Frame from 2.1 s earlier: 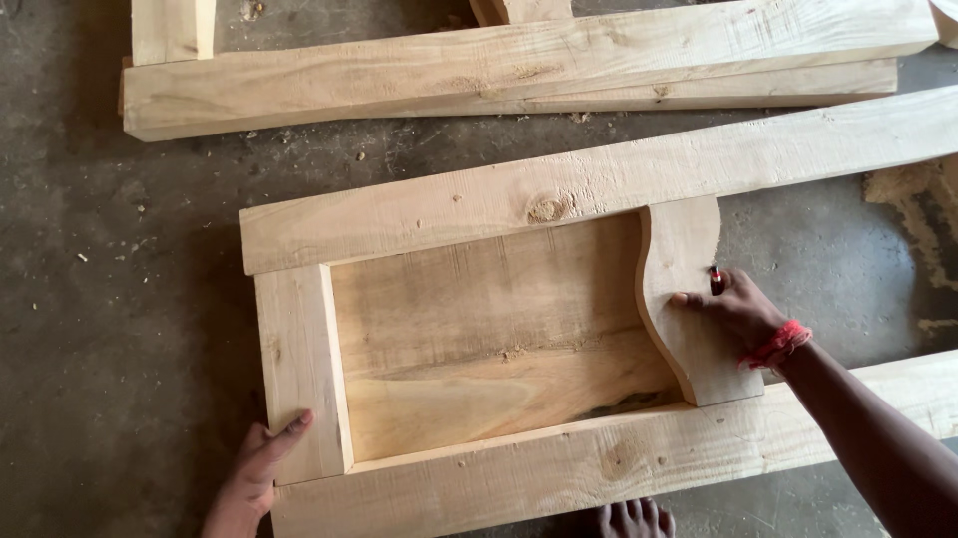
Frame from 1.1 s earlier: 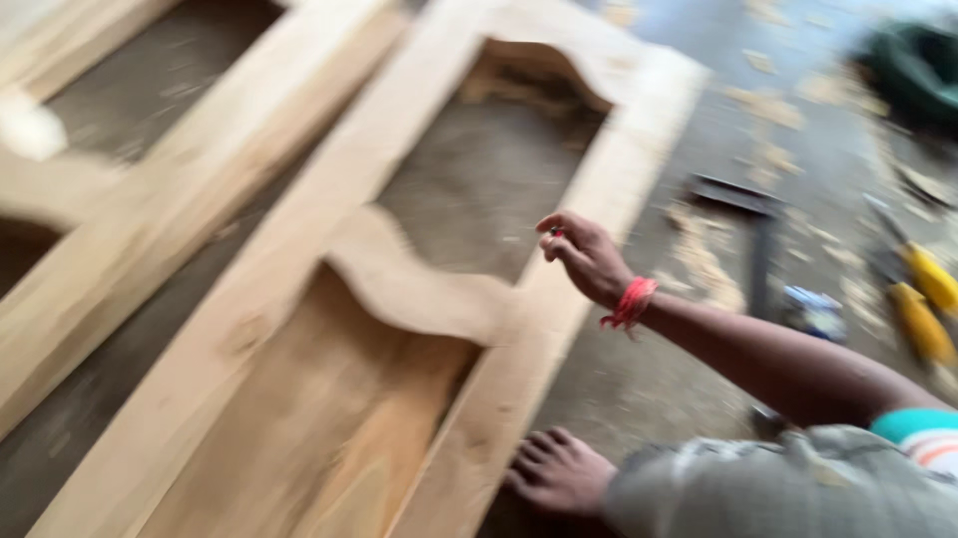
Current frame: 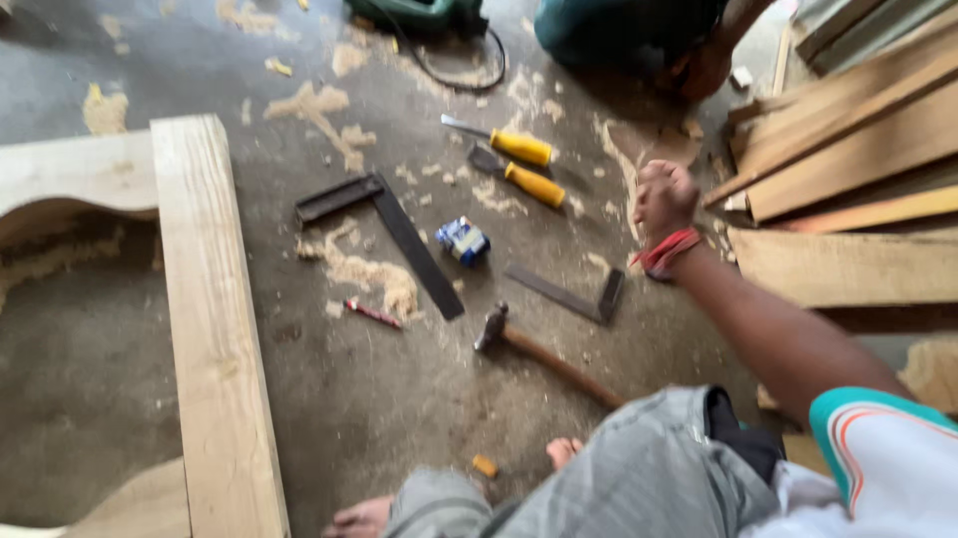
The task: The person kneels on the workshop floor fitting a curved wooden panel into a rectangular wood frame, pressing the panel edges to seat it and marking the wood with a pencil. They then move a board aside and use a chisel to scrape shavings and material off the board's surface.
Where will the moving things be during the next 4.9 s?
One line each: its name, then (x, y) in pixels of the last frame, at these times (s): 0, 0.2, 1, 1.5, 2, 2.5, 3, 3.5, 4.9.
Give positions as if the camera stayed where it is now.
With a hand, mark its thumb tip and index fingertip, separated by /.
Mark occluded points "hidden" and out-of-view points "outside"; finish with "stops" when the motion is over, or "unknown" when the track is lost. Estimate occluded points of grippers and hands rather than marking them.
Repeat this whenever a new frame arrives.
wooden frame with curved rails: (142, 508) (142, 508) (142, 508) (99, 517) (69, 530) (100, 499) (89, 511) (79, 522) outside
right hand: (642, 168)/(638, 169) (642, 199)/(639, 210) (296, 414)/(270, 380) (149, 496)/(149, 452) (172, 491)/(186, 457) (178, 469)/(199, 432) (178, 478)/(193, 438) (178, 484)/(179, 454) (190, 454)/(208, 427)

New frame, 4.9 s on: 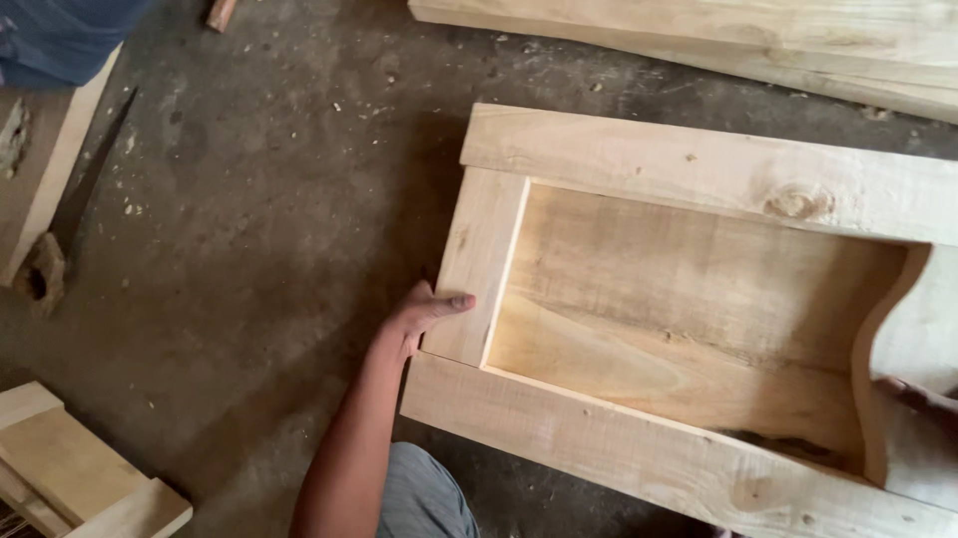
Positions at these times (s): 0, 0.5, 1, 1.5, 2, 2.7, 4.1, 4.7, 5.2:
wooden frame with curved rails: (916, 359) (879, 351) (905, 349) (955, 360) (924, 362) (875, 359) hidden (935, 382) (878, 384)
red pencil: hidden hidden hidden hidden hidden hidden hidden outside (546, 187)
left hand: (471, 304)/(466, 300) (467, 297)/(472, 289) (463, 298)/(470, 292) (455, 302)/(446, 296) (464, 297)/(458, 292) (465, 295)/(468, 283) unknown
right hand: (855, 393)/(867, 409) (857, 391)/(873, 408) (863, 389)/(882, 404) (882, 392)/(903, 404) (885, 398)/(900, 407) (809, 485)/(828, 467) outside (902, 374)/(909, 352) (556, 199)/(559, 185)

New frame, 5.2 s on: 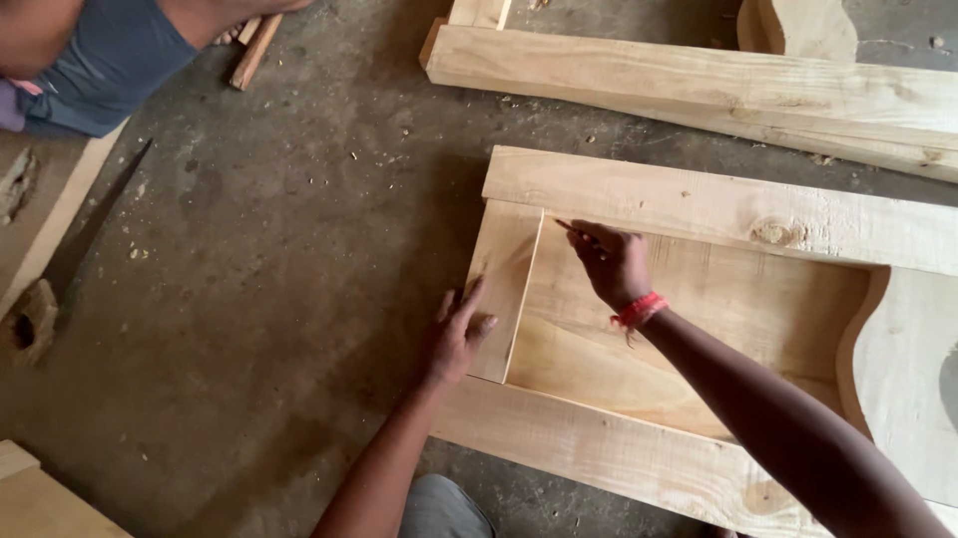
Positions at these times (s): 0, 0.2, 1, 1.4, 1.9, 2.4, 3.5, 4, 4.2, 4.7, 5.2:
wooden frame with curved rails: (898, 374) (889, 373) (874, 375) (846, 375) (860, 370) (884, 371) (899, 362) (889, 392) (884, 389) (890, 387) (891, 366)
red pencil: (570, 227) (559, 224) (529, 345) (518, 370) (518, 360) (554, 220) (789, 262) (866, 272) (851, 270) (862, 273) (856, 280)
right hand: (576, 238)/(578, 226) (562, 231)/(563, 223) (532, 355)/(525, 349) (526, 374)/(514, 369) (528, 356)/(517, 356) (562, 226)/(555, 217) (790, 266)/(780, 260) (866, 277)/(861, 279) (855, 273)/(853, 278) (861, 275)/(863, 278) (809, 349)/(812, 345)

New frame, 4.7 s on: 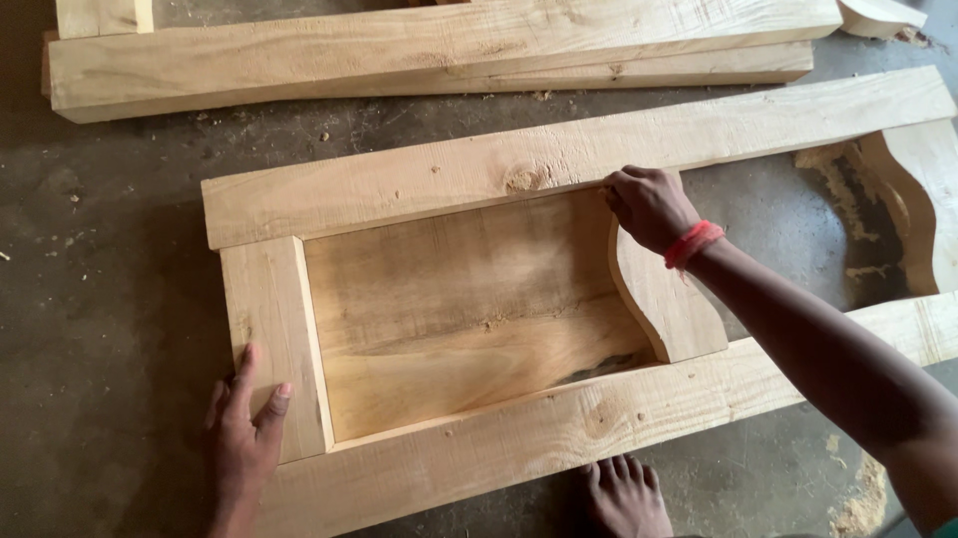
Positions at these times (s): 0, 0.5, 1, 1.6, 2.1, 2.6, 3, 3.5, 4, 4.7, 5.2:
wooden frame with curved rails: (656, 273) (651, 256) (652, 283) (650, 264) (650, 263) (647, 260) (651, 267) (603, 290) (642, 265) (647, 256) (648, 266)
red pencil: (606, 185) (604, 192) (603, 199) (645, 338) (651, 356) (660, 356) (543, 357) (347, 429) (473, 401) (654, 348) (692, 391)
right hand: (606, 188)/(608, 189) (597, 263)/(597, 259) (602, 214)/(607, 214) (651, 368)/(637, 345) (647, 367)/(655, 367) (650, 359)/(656, 358) (560, 355)/(541, 357) (352, 428)/(341, 429) (476, 400)/(472, 399) (652, 352)/(665, 356) (508, 403)/(517, 402)

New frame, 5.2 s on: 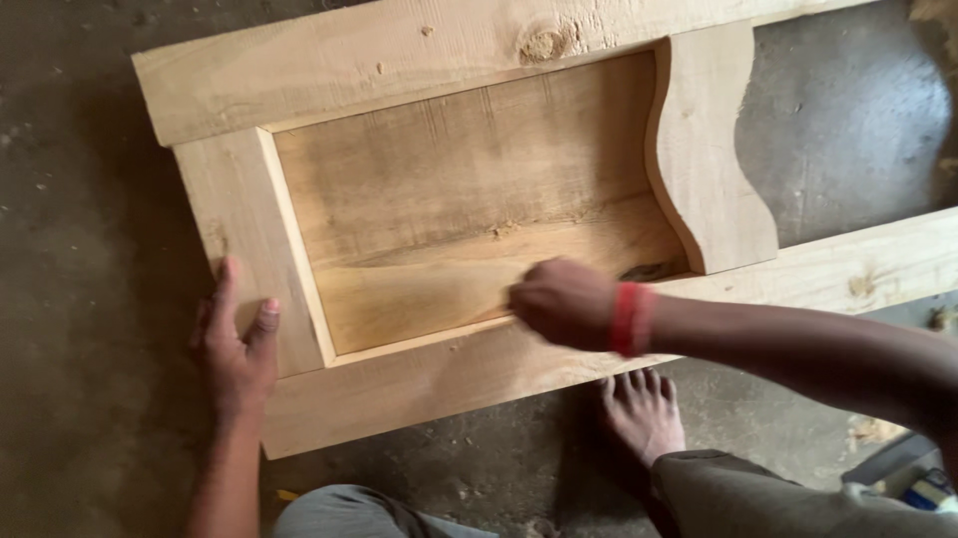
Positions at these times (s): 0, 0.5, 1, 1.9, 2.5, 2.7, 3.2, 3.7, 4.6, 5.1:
wooden frame with curved rails: (700, 152) (689, 155) (688, 151) (672, 160) (696, 154) (696, 154) (683, 163) stops
red pencil: (730, 299) (757, 335) (778, 363) (787, 140) (727, 136) (728, 138) (723, 150) (725, 149) stops
left hand: (277, 301)/(225, 262) (274, 303)/(226, 260) (277, 283)/(210, 252) (271, 295)/(250, 300) (272, 299)/(264, 300) (276, 298)/(269, 299) (267, 313)/(253, 319) (269, 313)/(262, 319) (271, 312)/(251, 321) (270, 312)/(240, 323)
right hand: (523, 312)/(533, 312) (550, 342)/(550, 326) (607, 372)/(590, 341) (776, 155)/(771, 153) (682, 163)/(689, 165) (683, 167)/(691, 169) (680, 174)/(700, 183) (685, 171)/(698, 177) (686, 171)/(702, 177) (689, 169)/(686, 166)

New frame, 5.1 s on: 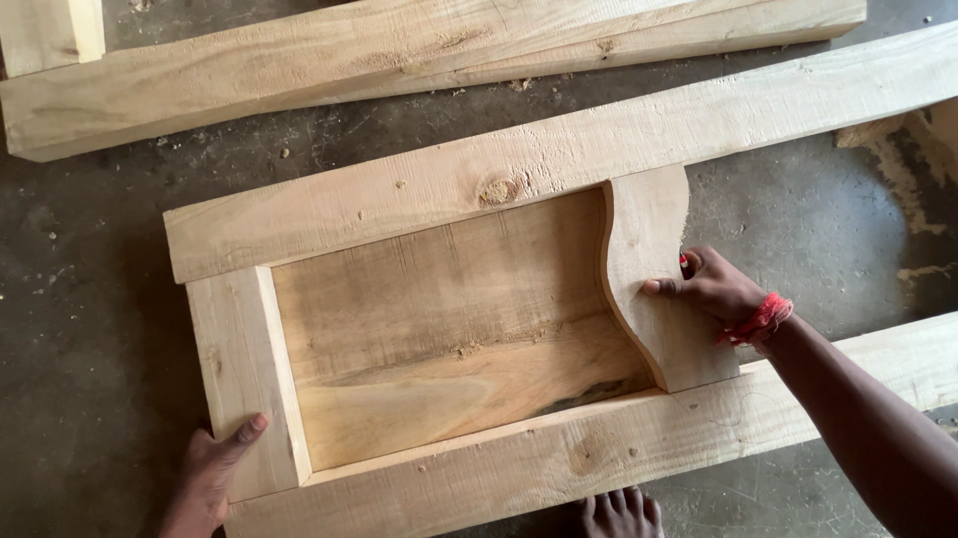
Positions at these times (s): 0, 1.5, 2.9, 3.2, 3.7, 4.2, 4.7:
red pencil: (684, 262) (683, 259) (720, 251) (597, 206) (588, 196) hidden hidden
left hand: (262, 422)/(238, 429) (253, 422)/(241, 418) (264, 417)/(252, 426) (266, 415)/(259, 416) (261, 417)/(251, 422) (257, 417)/(253, 416) (256, 419)/(249, 413)
right hand: (646, 286)/(650, 278) (646, 286)/(650, 282) (717, 238)/(699, 243) (596, 244)/(588, 208) (591, 222)/(587, 201) (624, 381)/(614, 343) (648, 400)/(650, 396)

